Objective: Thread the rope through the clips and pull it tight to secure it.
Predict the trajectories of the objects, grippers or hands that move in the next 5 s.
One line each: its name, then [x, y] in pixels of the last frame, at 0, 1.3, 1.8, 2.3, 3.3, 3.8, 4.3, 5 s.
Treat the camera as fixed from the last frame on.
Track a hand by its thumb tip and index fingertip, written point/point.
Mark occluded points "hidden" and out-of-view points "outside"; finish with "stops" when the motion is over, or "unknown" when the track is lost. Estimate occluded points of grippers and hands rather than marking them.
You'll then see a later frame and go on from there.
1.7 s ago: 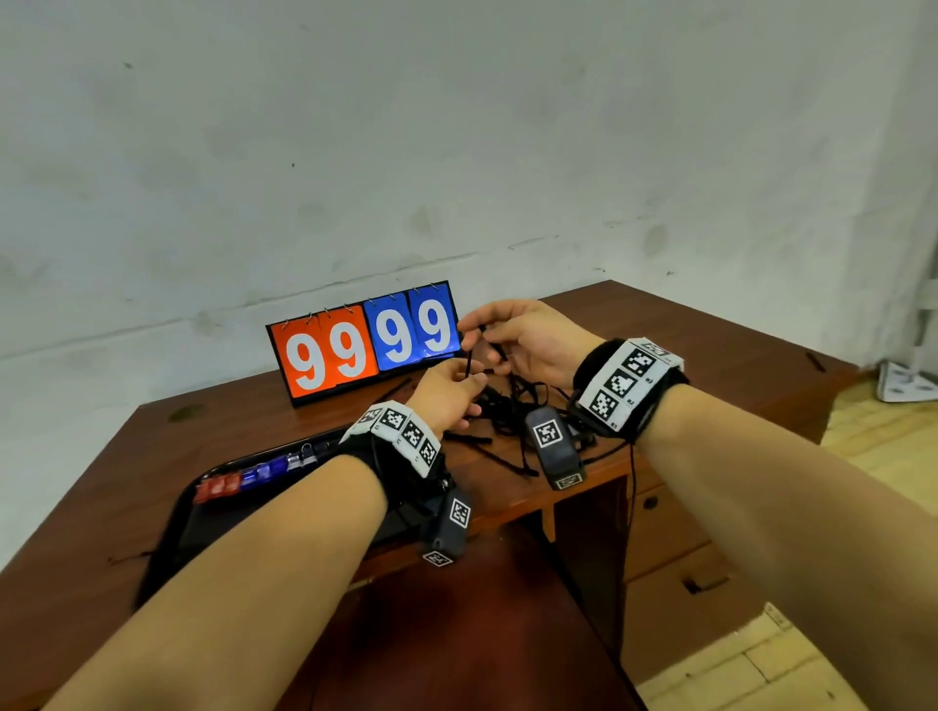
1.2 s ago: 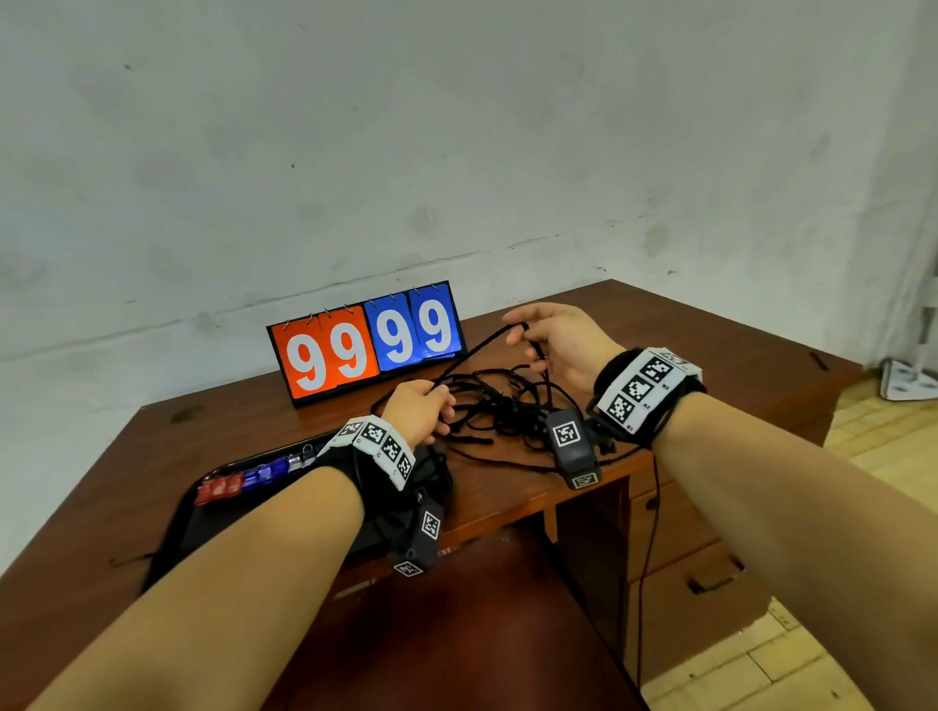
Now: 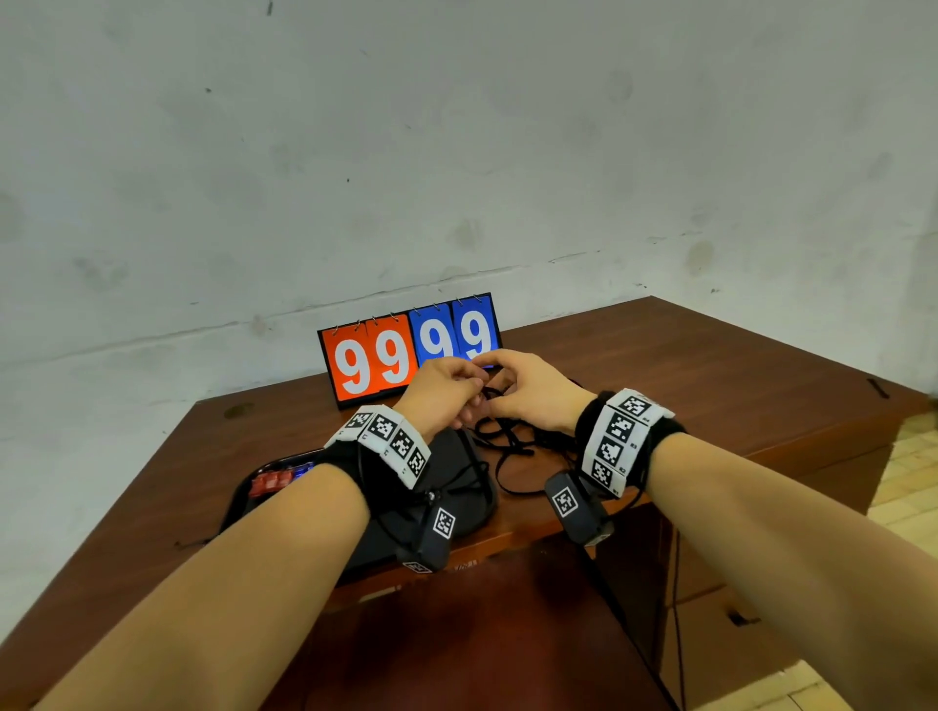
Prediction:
black rope: [485, 390] [420, 377] [397, 389] [387, 388] [351, 467] [368, 506] [373, 507] [373, 495]
left hand: [477, 376]/[487, 376] [372, 367]/[381, 366] [293, 389]/[300, 382] [238, 409]/[245, 394] [166, 523]/[164, 525] [203, 550]/[202, 553] [232, 553]/[228, 525] [226, 540]/[227, 534]
right hand: [478, 409]/[469, 369] [442, 378]/[446, 396] [474, 385]/[473, 393] [504, 376]/[497, 382] [469, 441]/[468, 447] [477, 476]/[476, 479] [466, 511]/[452, 466] [470, 468]/[459, 466]

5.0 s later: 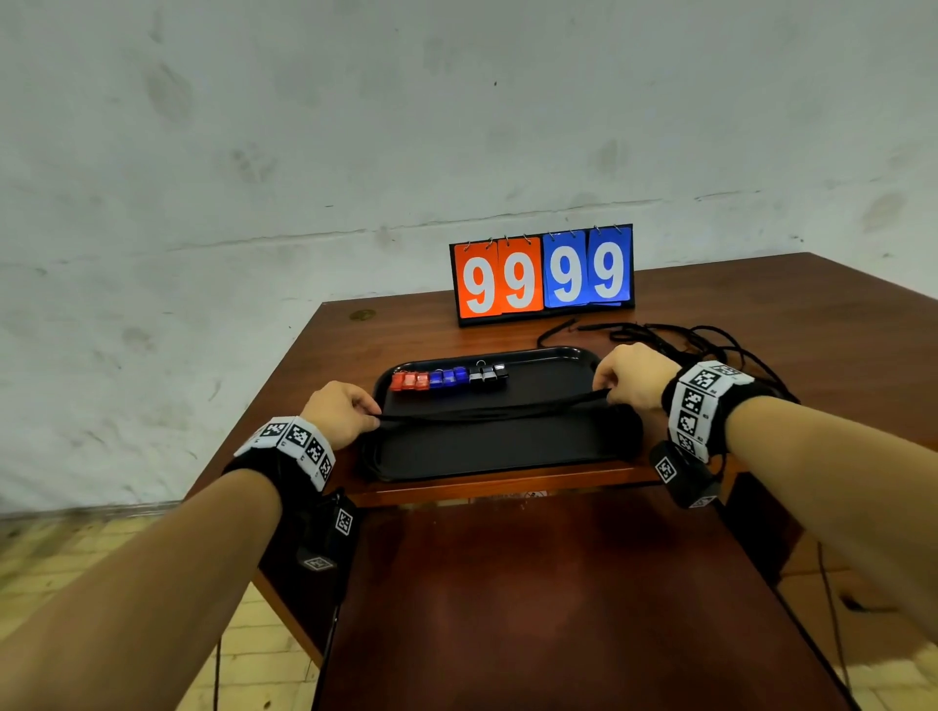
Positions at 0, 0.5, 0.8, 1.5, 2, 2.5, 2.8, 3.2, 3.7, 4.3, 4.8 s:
black rope: hidden hidden hidden [642, 362] [637, 361] [659, 306] [669, 277] [693, 290] [672, 321] [656, 316] [644, 324]
left hand: [375, 423]/[377, 417] [388, 412]/[382, 401] [465, 372]/[464, 366] [613, 353]/[615, 350] [602, 352]/[605, 349] [667, 327]/[655, 295] [644, 312]/[651, 319] [607, 302]/[612, 310] [668, 303]/[680, 297] [598, 322]/[604, 333] [644, 304]/[643, 323]
right hand: [611, 398]/[598, 394] [605, 385]/[592, 377] [650, 342]/[636, 336] [663, 387]/[643, 383] [662, 374]/[653, 375] [678, 304]/[674, 292] [722, 265]/[719, 250] [779, 293]/[773, 276] [673, 296]/[653, 298] [714, 311]/[699, 318] [646, 298]/[626, 299]

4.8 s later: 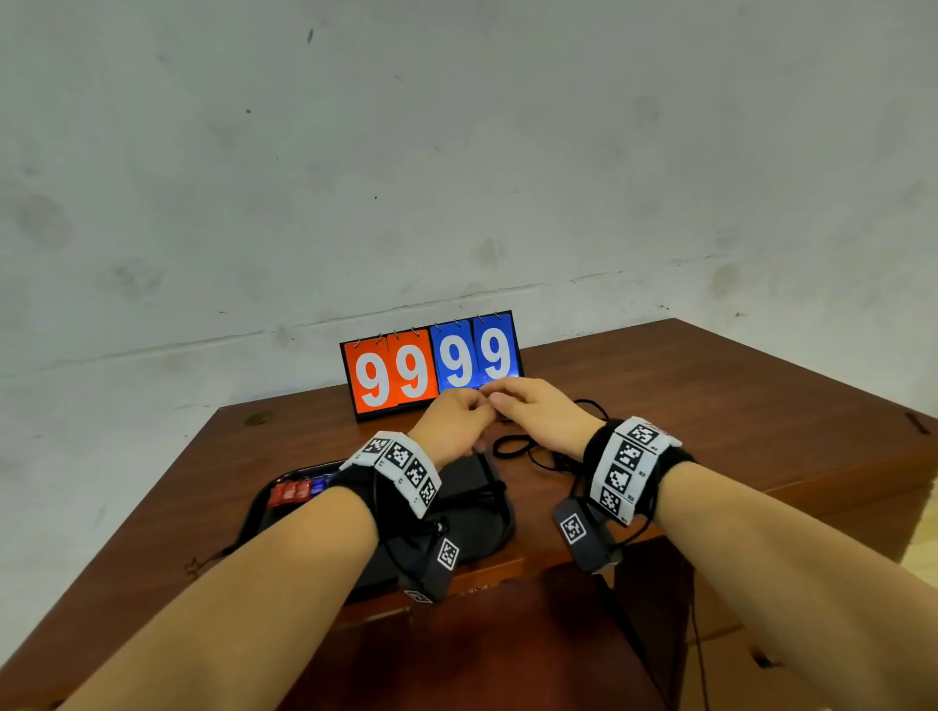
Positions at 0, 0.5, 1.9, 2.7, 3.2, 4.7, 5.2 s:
black rope: [495, 418] [474, 414] [318, 446] [358, 503] [365, 519] [390, 521] hidden
left hand: [493, 399]/[496, 416] [452, 401]/[458, 416] [160, 473]/[168, 471] [209, 529]/[213, 531] [222, 544]/[227, 541] [294, 509]/[296, 512] [466, 446]/[469, 442]
right hand: [493, 395]/[479, 395] [492, 410]/[488, 423] [474, 412]/[465, 418] [497, 468]/[495, 475] [497, 475]/[498, 480] [486, 453]/[475, 452] [596, 442]/[573, 433]

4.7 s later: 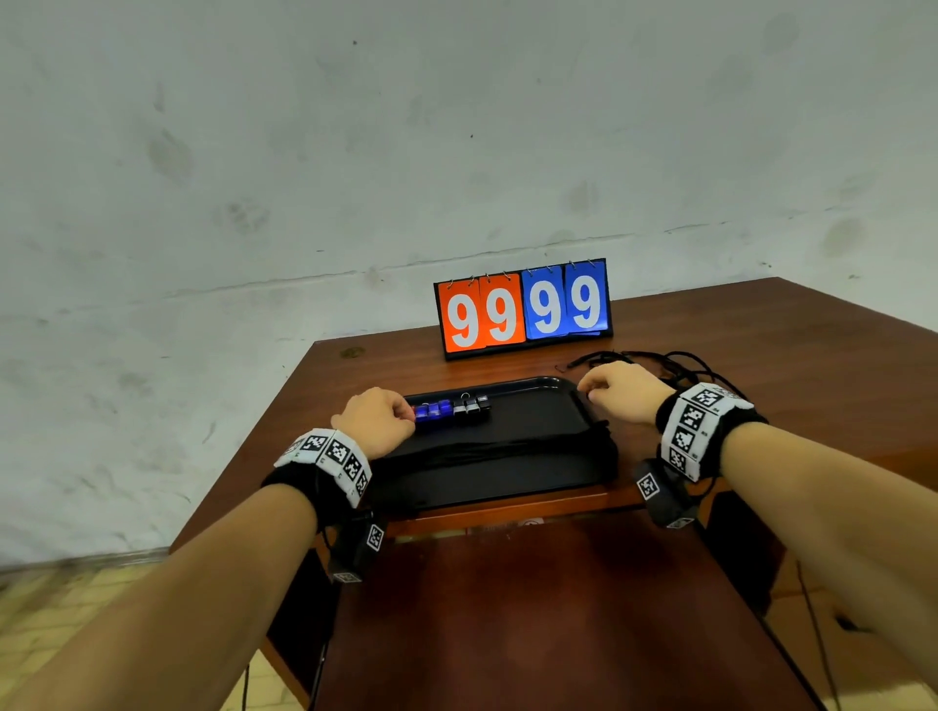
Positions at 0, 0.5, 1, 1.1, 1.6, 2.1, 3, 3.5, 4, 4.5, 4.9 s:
black rope: hidden hidden hidden [673, 397] [680, 387] [679, 386] [662, 351] [631, 309] [571, 306] [503, 329] [457, 361]
left hand: [411, 425]/[414, 428] [574, 381]/[576, 378] [631, 383]/[632, 378] [634, 382]/[636, 378] [644, 380]/[649, 376] [680, 387]/[683, 382] [645, 318]/[643, 315] [621, 294]/[620, 293] [506, 289]/[509, 285] [399, 315]/[399, 314] [331, 361]/[329, 359]
right hand: [592, 390]/[578, 390] [707, 388]/[681, 378] [709, 411]/[682, 392] [702, 415]/[677, 397] [701, 380]/[691, 386] [699, 388]/[685, 383] [732, 356]/[718, 346] [644, 311]/[631, 314] [642, 315]/[635, 324] [609, 329]/[607, 341] [592, 352]/[581, 356]

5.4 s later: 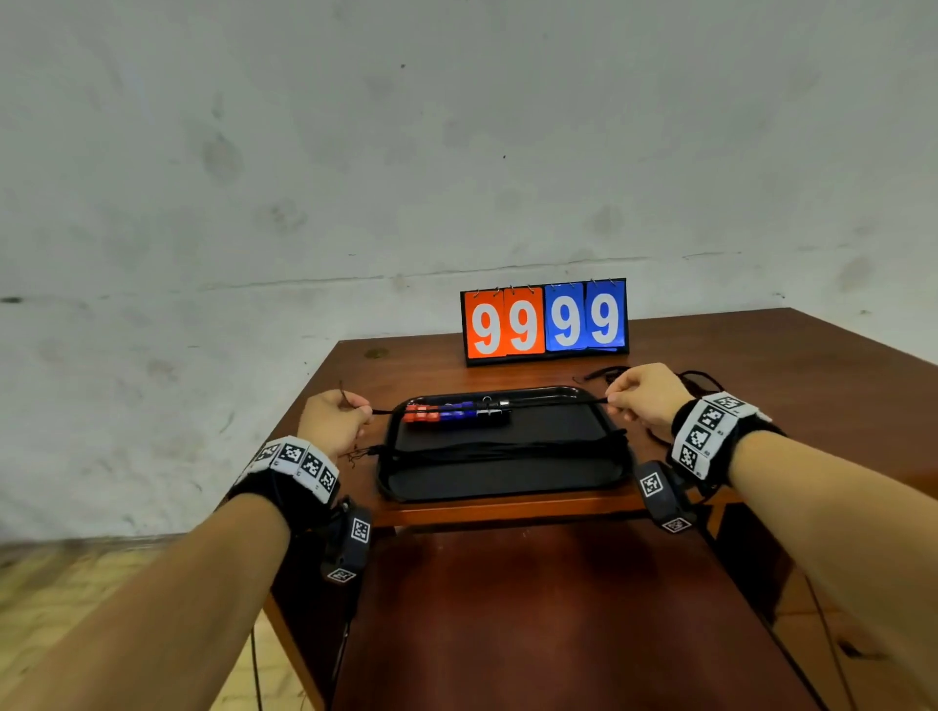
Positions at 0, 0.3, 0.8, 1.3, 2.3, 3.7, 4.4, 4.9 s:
black rope: [490, 406] [498, 435] [501, 445] [499, 445] [505, 450] hidden hidden hidden
black rope: hidden hidden hidden hidden hidden [659, 427] [685, 395] [673, 382]
left hand: [365, 411]/[367, 408] [381, 428]/[383, 429] [387, 439]/[391, 439] [393, 434]/[395, 427] [440, 457]/[441, 450] [602, 388]/[608, 386] [668, 367]/[664, 361] [651, 354]/[653, 359]
right hand: [615, 398]/[612, 402] [617, 421]/[614, 424] [614, 434]/[611, 431] [604, 420]/[604, 420] [569, 451]/[569, 446] [666, 423]/[659, 425] [666, 380]/[665, 370] [658, 366]/[648, 362]

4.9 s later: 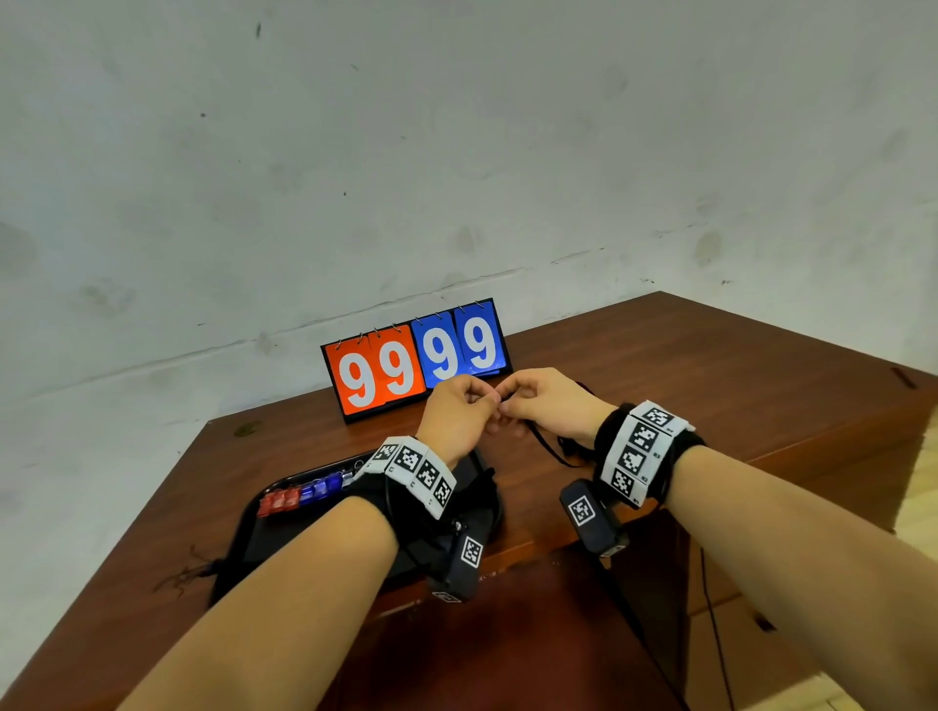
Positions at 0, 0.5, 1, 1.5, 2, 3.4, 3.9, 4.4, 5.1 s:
black rope: [520, 418] [467, 390] [420, 386] [386, 407] [352, 433] [366, 518] [372, 526] [368, 531] [430, 509]
left hand: [494, 393]/[497, 397] [434, 380]/[438, 383] [326, 392]/[330, 389] [244, 427]/[250, 427] [194, 460]/[194, 463] [224, 547]/[229, 542] [293, 567]/[296, 537] [287, 572]/[281, 556] [394, 436]/[397, 431]
right hand: [501, 405]/[494, 400] [494, 393]/[484, 391] [508, 381]/[502, 386] [519, 389]/[510, 387] [491, 404]/[492, 405] [479, 465]/[476, 467] [431, 525]/[426, 491] [439, 517]/[434, 500] [477, 423]/[465, 402]

